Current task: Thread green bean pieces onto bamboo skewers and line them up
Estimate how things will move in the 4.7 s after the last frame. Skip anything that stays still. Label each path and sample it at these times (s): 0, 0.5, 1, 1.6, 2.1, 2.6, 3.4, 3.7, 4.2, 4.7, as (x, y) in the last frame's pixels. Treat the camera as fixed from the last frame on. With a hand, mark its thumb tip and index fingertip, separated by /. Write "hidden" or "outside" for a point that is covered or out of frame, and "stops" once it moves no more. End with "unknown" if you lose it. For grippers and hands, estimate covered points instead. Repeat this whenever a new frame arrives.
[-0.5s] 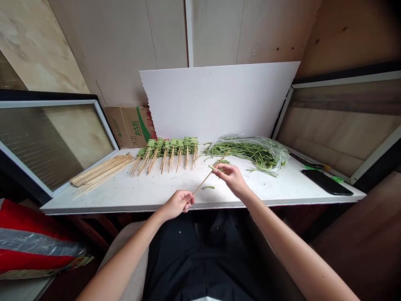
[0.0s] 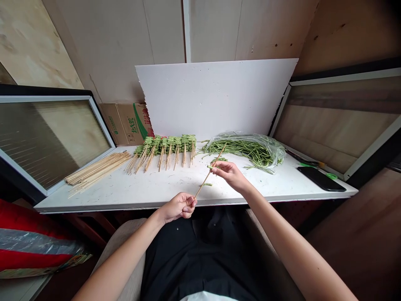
bamboo skewer: (209, 173) (189, 164) (197, 168) (202, 171) (201, 171) (200, 171) (199, 173) (202, 170) stops
green bean piece: (211, 168) (195, 158) (200, 166) (204, 169) (203, 169) (202, 170) (201, 171) (204, 168) (208, 166) (209, 165)
green bean piece: (207, 184) (205, 185) (221, 161) (227, 157) (226, 156) (223, 158) (219, 161) (224, 156) (227, 154) (215, 160)
left hand: (199, 200)/(192, 206) (177, 178)/(180, 180) (178, 181)/(181, 184) (182, 184)/(186, 185) (181, 184)/(185, 186) (177, 184)/(183, 185) (177, 185)/(182, 188) (179, 183)/(185, 184) (177, 185)/(184, 184) (174, 186)/(183, 186)
right hand: (213, 169)/(211, 170) (207, 184)/(207, 185) (223, 159)/(220, 160) (228, 155)/(224, 156) (227, 157)/(224, 156) (225, 158)/(223, 158) (221, 161)/(219, 160) (225, 157)/(224, 156) (226, 154)/(226, 156) (217, 160)/(217, 162)

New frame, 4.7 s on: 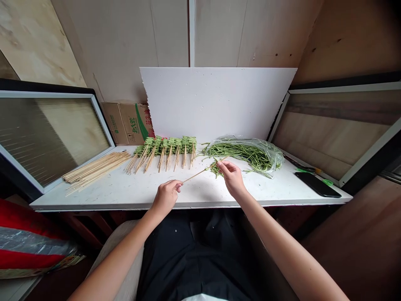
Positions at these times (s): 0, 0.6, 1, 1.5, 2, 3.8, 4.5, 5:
bamboo skewer: (203, 171) (204, 171) (204, 172) (202, 173) (202, 170) (193, 188) stops
green bean piece: (209, 168) (207, 170) (206, 169) (206, 169) (204, 166) (203, 180) stops
green bean piece: (217, 163) (210, 169) (208, 168) (208, 168) (206, 165) (205, 179) stops
left hand: (174, 187)/(183, 187) (174, 188)/(183, 189) (176, 187)/(183, 190) (175, 187)/(183, 189) (176, 184)/(182, 187) (165, 159)/(164, 159) (162, 155)/(160, 158) (162, 157)/(161, 158)
right hand: (219, 163)/(218, 165) (210, 169)/(211, 171) (209, 170)/(209, 171) (208, 171)/(209, 172) (206, 172)/(207, 167) (209, 176)/(208, 180) stops

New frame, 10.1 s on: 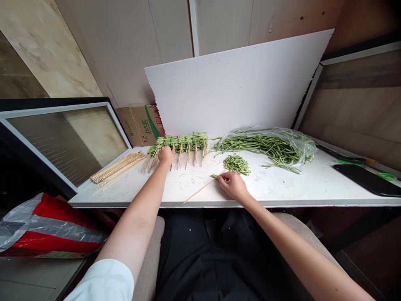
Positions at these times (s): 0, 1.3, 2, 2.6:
left hand: (174, 152)/(170, 154) (172, 152)/(171, 154) (174, 153)/(171, 156) (180, 151)/(179, 154)
right hand: (219, 177)/(219, 181) (219, 177)/(219, 181) (219, 177)/(219, 182) (228, 165)/(226, 168)

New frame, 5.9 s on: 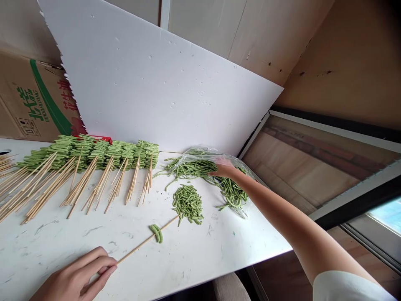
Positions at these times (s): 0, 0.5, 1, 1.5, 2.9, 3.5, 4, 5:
right hand: (210, 172)/(212, 162) (220, 158)/(218, 158) (221, 165)/(215, 167) (209, 175)/(208, 172) (188, 160)/(185, 159) (198, 156)/(193, 148) (192, 161)/(187, 157) (201, 163)/(197, 164)

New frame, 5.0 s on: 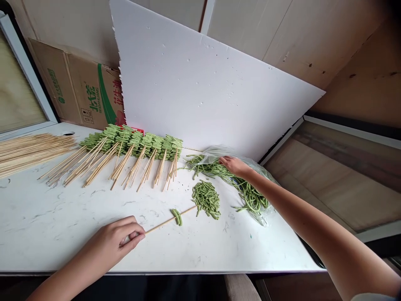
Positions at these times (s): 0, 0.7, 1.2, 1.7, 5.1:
long green bean: hidden (228, 155) (231, 147) hidden hidden
right hand: (222, 163)/(218, 164) (230, 150)/(231, 150) (231, 144)/(232, 144) unknown

